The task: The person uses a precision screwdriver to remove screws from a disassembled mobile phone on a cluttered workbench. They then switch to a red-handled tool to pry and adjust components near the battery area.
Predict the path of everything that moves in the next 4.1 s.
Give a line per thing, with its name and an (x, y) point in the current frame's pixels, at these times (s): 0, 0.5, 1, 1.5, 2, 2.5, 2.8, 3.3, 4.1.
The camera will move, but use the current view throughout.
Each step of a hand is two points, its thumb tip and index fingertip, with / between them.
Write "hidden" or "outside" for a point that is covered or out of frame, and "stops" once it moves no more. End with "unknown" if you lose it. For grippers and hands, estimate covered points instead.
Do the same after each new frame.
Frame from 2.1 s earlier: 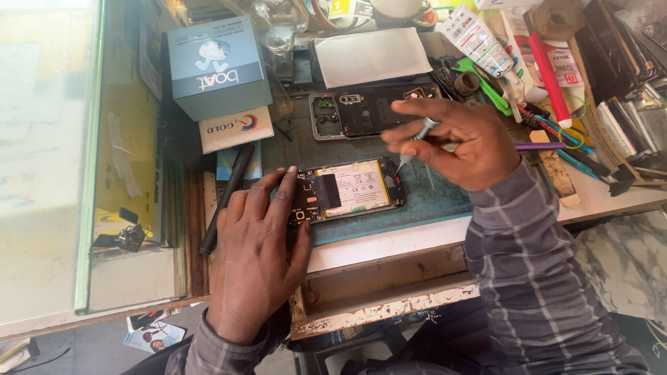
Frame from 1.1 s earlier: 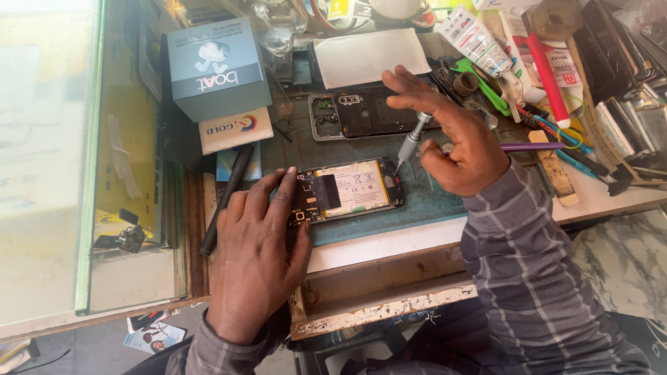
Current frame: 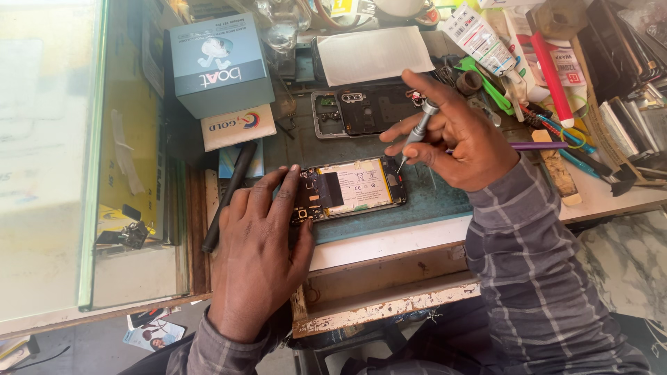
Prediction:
silver precision screwdriver: (418, 131) (455, 86) (461, 85) (463, 87) (458, 92) (457, 93) (458, 93) (447, 113) (412, 158)
blue boAt earbuds box: (221, 66) (221, 66) (221, 66) (224, 44) (238, 27) (237, 29) (223, 26) (239, 77) (233, 87)
left hand: (304, 226)/(289, 166) (303, 225)/(289, 167) (304, 203)/(287, 141) (274, 87)/(233, 40) (147, 16)/(174, 4) (142, 26)/(174, 14) (156, 25)/(177, 5) (276, 103)/(255, 75) (358, 165)/(342, 163)
right hand: (408, 152)/(408, 74) (439, 84)/(448, 80) (445, 81)/(448, 81) (440, 88)/(442, 84) (434, 94)/(435, 89) (434, 98)/(434, 89) (435, 98)/(435, 90) (428, 137)/(438, 108) (399, 174)/(393, 132)

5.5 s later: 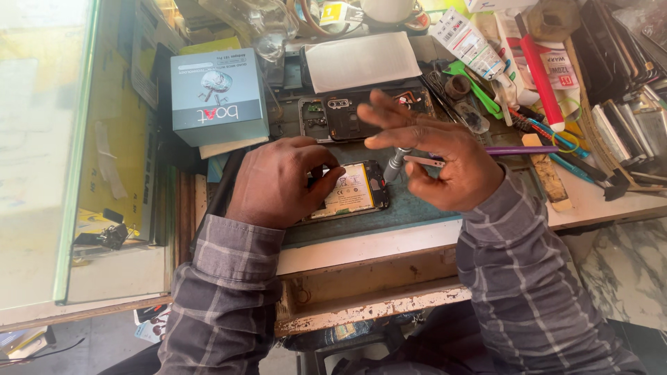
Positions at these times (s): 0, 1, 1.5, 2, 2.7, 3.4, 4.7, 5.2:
silver precision screwdriver: (395, 162) (395, 155) (395, 153) (418, 124) (395, 152) (440, 85) (383, 177) (382, 179)
right hand: (415, 165)/(371, 142) (399, 162)/(374, 120) (387, 166)/(375, 116) (399, 143)/(413, 74) (385, 169)/(376, 112) (424, 85)/(439, 75) (373, 200)/(361, 153) (369, 207)/(360, 156)

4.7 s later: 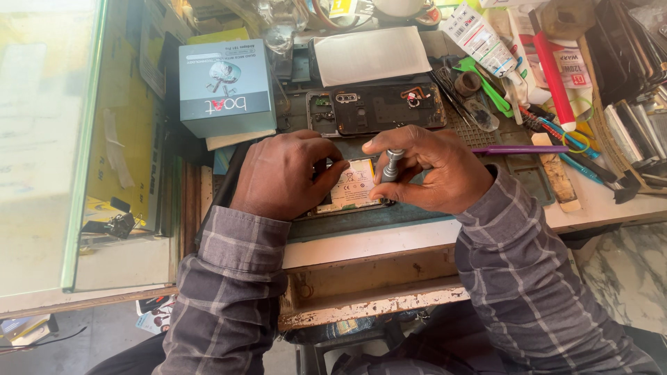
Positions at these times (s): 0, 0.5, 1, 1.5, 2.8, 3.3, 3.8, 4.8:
silver precision screwdriver: (391, 171) (390, 173) (391, 171) (392, 184) (396, 167) (393, 174) (398, 168) (403, 164)
right hand: (379, 195)/(369, 146) (376, 201)/(368, 149) (376, 198)/(368, 149) (387, 194)/(367, 183) (408, 180)/(365, 145) (413, 181)/(358, 152) (410, 175)/(365, 143) (393, 188)/(372, 131)

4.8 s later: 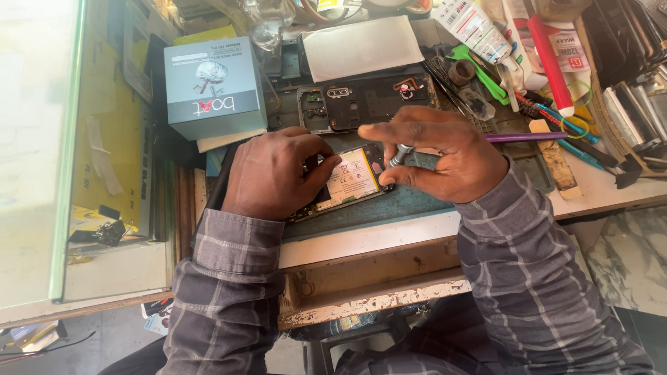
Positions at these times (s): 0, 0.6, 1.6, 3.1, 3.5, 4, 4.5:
right hand: (388, 185)/(364, 128) (388, 186)/(364, 137) (397, 169)/(371, 119) (392, 190)/(393, 151) (398, 179)/(374, 143) (405, 163)/(372, 127) (401, 163)/(383, 120)

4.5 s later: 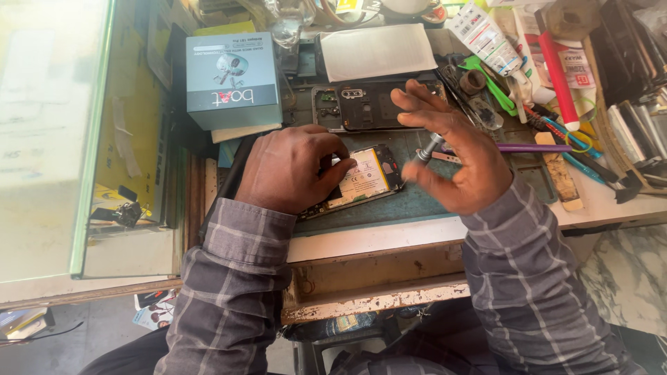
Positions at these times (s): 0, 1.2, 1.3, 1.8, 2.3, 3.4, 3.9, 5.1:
silver precision screwdriver: (422, 155) (423, 156) (420, 157) (423, 154) (435, 129) (459, 85) (412, 159) (419, 161)
right hand: (416, 162)/(404, 119) (425, 161)/(407, 134) (404, 172)/(402, 122) (415, 169)/(419, 94) (430, 140)/(446, 76) (456, 79)/(463, 72) (400, 175)/(410, 151) (413, 168)/(401, 125)

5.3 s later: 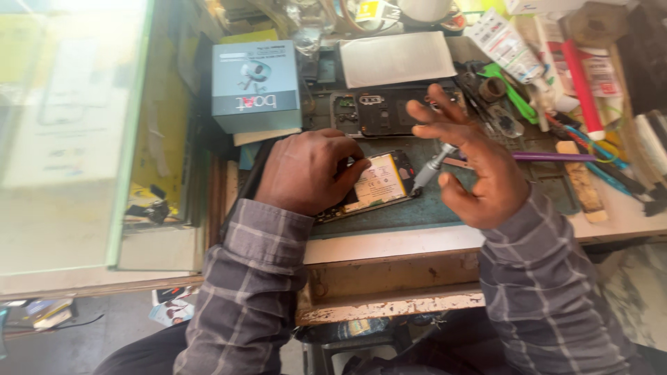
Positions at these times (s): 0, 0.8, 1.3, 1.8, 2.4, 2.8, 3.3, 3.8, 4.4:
silver precision screwdriver: (430, 168) (430, 173) (432, 172) (431, 174) (429, 166) (432, 162) (454, 148) (479, 136) (478, 179)
left hand: (363, 164)/(351, 162) (365, 164)/(354, 162) (366, 165)/(355, 163) (365, 165)/(356, 163) (366, 165)/(353, 162) (363, 163)/(349, 161) (372, 177)/(355, 160) (380, 221)/(369, 150) (376, 218)/(371, 159)
right hand: (435, 176)/(422, 132) (438, 178)/(417, 141) (439, 178)/(419, 137) (448, 177)/(414, 137) (420, 178)/(416, 126) (426, 179)/(425, 118) (447, 152)/(437, 114) (464, 138)/(458, 109) (450, 194)/(457, 178)

